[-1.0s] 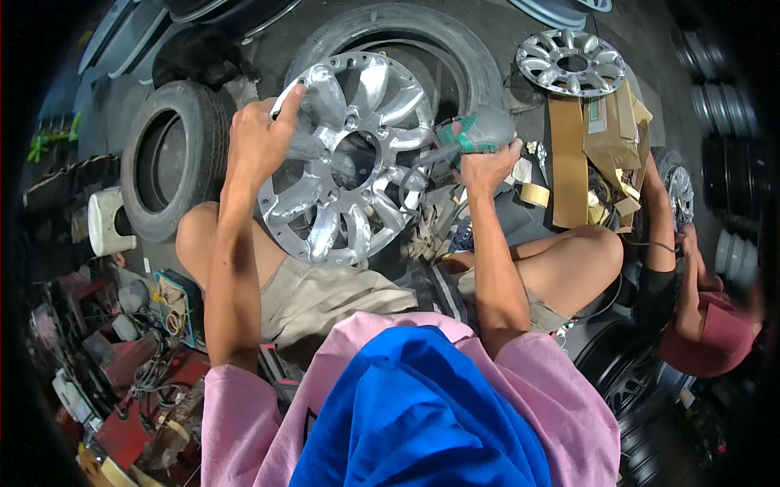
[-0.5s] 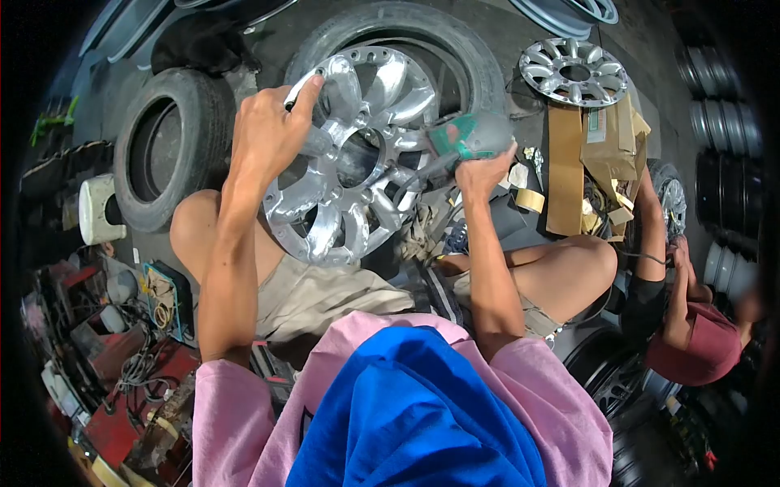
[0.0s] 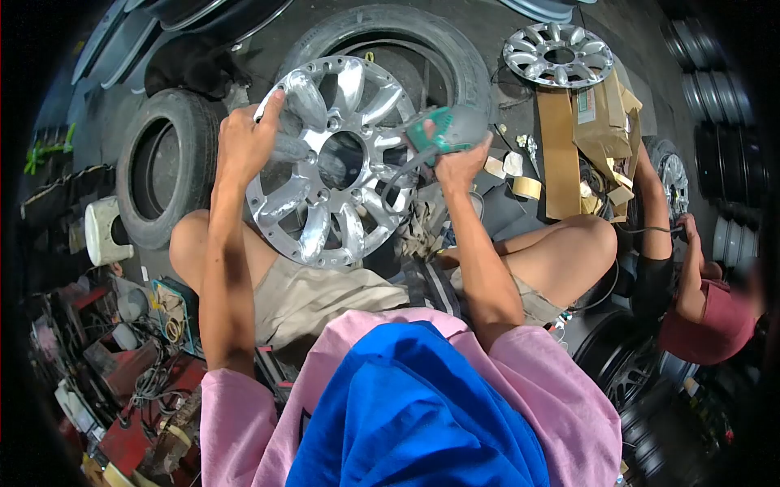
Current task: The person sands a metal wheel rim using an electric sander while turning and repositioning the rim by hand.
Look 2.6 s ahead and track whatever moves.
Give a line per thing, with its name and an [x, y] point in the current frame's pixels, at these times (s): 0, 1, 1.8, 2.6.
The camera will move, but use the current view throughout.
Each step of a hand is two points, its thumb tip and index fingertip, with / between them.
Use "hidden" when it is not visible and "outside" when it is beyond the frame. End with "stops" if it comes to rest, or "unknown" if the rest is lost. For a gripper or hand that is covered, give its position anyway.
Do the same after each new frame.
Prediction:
silver spoked metal wheel rim: [338, 159] [339, 162] [328, 168] [353, 146]
green and gray electric sander: [450, 129] [434, 120] [448, 132] [461, 169]
left hand: [283, 93]/[271, 125] [277, 95]/[268, 129] [275, 130]/[257, 138] [354, 91]/[345, 76]
right hand: [429, 125]/[454, 122] [410, 123]/[440, 117] [432, 138]/[459, 125] [439, 169]/[469, 153]

